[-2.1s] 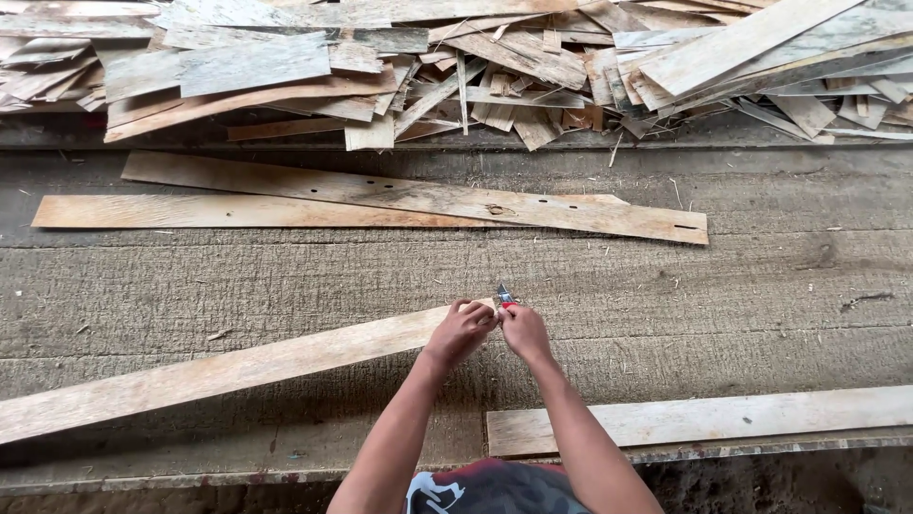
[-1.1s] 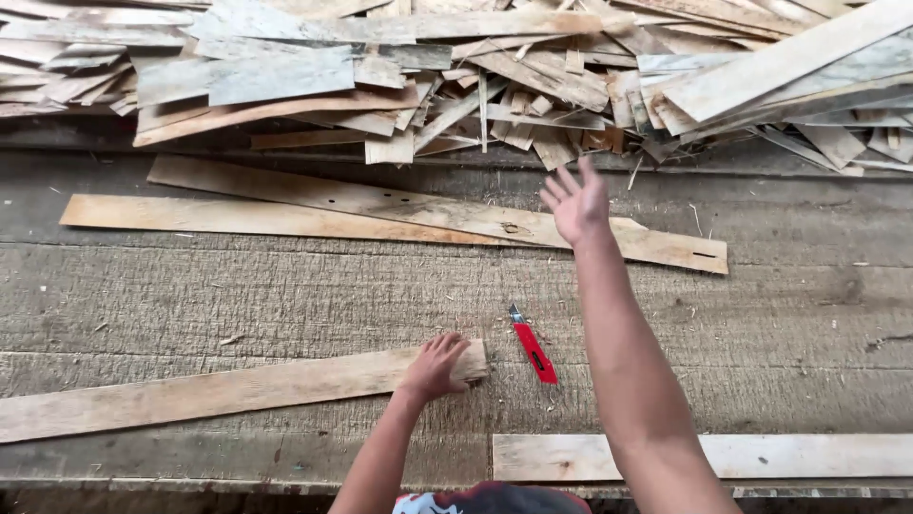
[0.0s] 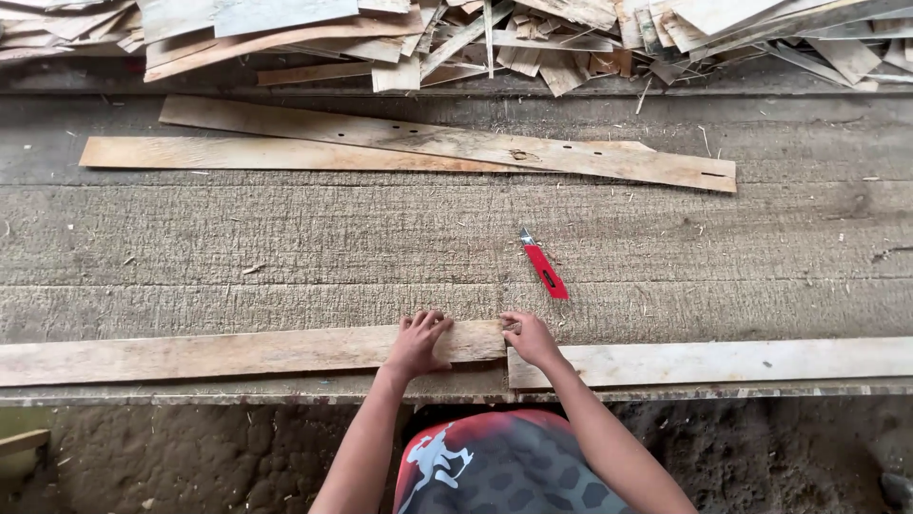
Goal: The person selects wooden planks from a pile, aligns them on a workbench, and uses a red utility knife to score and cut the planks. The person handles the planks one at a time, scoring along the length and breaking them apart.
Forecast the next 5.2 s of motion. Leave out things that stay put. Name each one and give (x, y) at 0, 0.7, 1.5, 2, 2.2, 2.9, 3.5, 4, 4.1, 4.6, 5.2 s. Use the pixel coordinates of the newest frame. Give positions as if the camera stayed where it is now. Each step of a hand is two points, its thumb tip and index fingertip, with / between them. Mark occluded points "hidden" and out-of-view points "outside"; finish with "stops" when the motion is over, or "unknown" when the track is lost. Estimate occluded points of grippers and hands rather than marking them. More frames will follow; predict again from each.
long tan wooden plank: (250, 353) (248, 375) (246, 379) (241, 378) (240, 377) (245, 377) (259, 377) stops
long whitish wooden plank: (710, 361) (715, 366) (716, 370) (711, 371) (710, 370) (714, 371) (729, 370) stops
left hand: (447, 370)/(451, 325) (442, 397)/(441, 352) (383, 357)/(362, 348) (378, 357)/(354, 351) (368, 354)/(353, 353) (365, 355)/(344, 353) (469, 377)/(469, 358) stops
right hand: (506, 335)/(500, 317) (522, 366)/(521, 350) (511, 372)/(512, 351) (505, 389)/(495, 358) (503, 386)/(494, 355) (498, 386)/(488, 359) (523, 374)/(520, 356) (521, 376)/(519, 356) (519, 376)/(517, 357) (518, 378)/(516, 359) (525, 385)/(521, 356)

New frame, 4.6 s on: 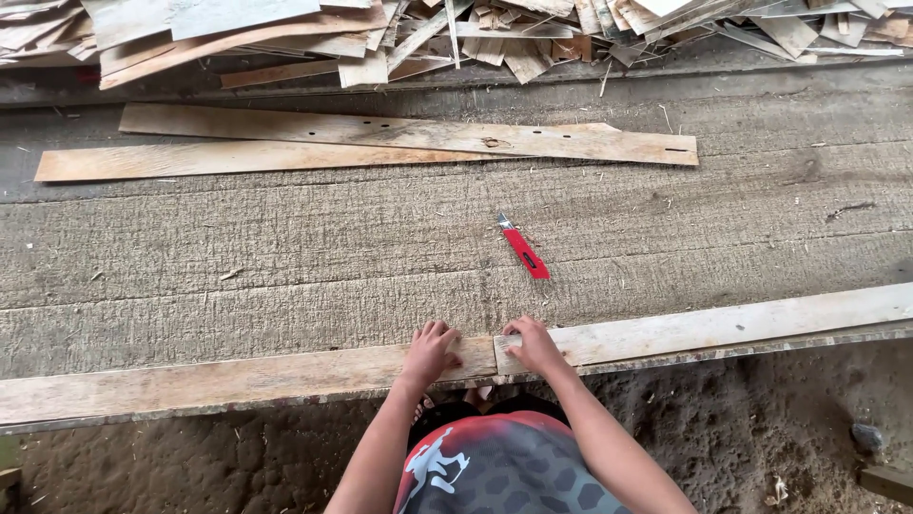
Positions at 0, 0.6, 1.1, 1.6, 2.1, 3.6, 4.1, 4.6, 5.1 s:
left hand: (456, 361)/(457, 341) (455, 361)/(457, 341) (459, 361)/(458, 338) (456, 358)/(463, 340) (456, 354)/(461, 341) (455, 357)/(456, 342) (448, 356)/(453, 344) (421, 329)/(409, 336) (391, 319)/(383, 322)
right hand: (506, 357)/(503, 338) (514, 363)/(507, 335) (522, 362)/(511, 338) (524, 360)/(516, 321) (518, 375)/(513, 339) (515, 360)/(514, 335) (518, 356)/(519, 334) (546, 326)/(562, 318) (542, 294)/(558, 288)

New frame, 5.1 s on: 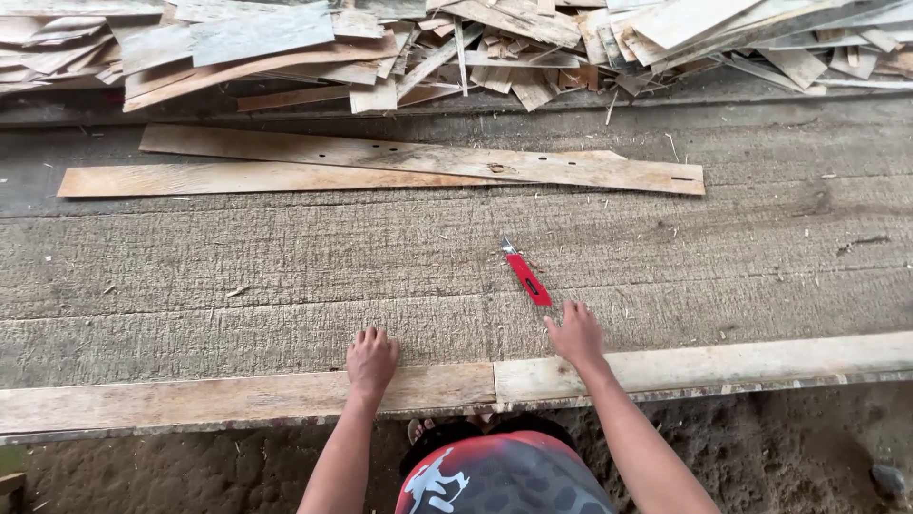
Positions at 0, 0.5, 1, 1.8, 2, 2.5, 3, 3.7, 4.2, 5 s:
red utility knife: (526, 276) (517, 268) (493, 263) (481, 252) stops
long dark-stained wooden plank: hidden outside outside outside outside outside outside outside (518, 0) outside
short pale veneer scrap: (374, 96) (374, 96) (374, 96) (374, 96) (374, 96) (374, 96) (381, 113) (375, 95) (371, 104) (318, 94)
left hand: (393, 341)/(385, 344) (427, 304)/(411, 260) (424, 299)/(410, 252) (400, 200)/(401, 174) (395, 167)/(399, 149) (403, 140)/(402, 145) (409, 143)/(405, 167) (395, 110)/(409, 124) (384, 106)/(392, 124) (371, 97)/(384, 95)
right hand: (545, 321)/(561, 316) (518, 301)/(522, 275) (493, 294)/(508, 251) (500, 267)/(514, 261) (515, 208)/(523, 212) (449, 6)/outside outside outside (531, 25)/(562, 24) (570, 81)/(588, 86)

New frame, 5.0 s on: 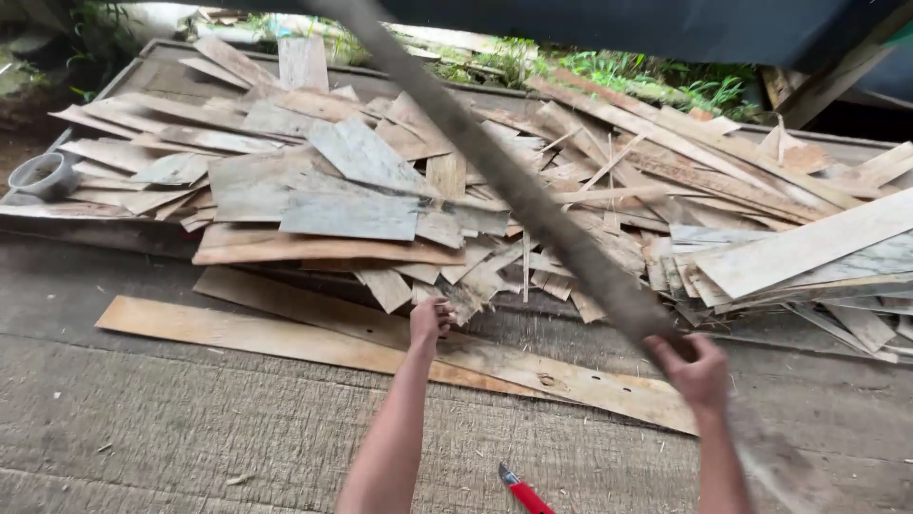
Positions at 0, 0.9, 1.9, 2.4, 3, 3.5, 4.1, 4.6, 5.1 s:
red utility knife: (525, 493) (525, 493) (525, 493) (525, 493) outside outside outside stops
long dark-stained wooden plank: (549, 221) (374, 390) (383, 392) (334, 430) (344, 444) (342, 479) (337, 488) (363, 472) (371, 470)
short pale veneer scrap: (387, 288) (399, 280) (381, 244) stops
left hand: (438, 301)/(450, 297) (397, 286)/(377, 282) (437, 415)/(433, 391) (410, 461)/(421, 422) (407, 475)/(418, 434) (422, 481)/(430, 460) (418, 490)/(424, 478) (414, 501)/(423, 465) (400, 503)/(410, 462)
right hand: (650, 345)/(666, 347) (458, 301)/(466, 313) (483, 415)/(487, 396) (523, 500)/(537, 481) outside outside outside outside/(525, 496) outside/(521, 502)

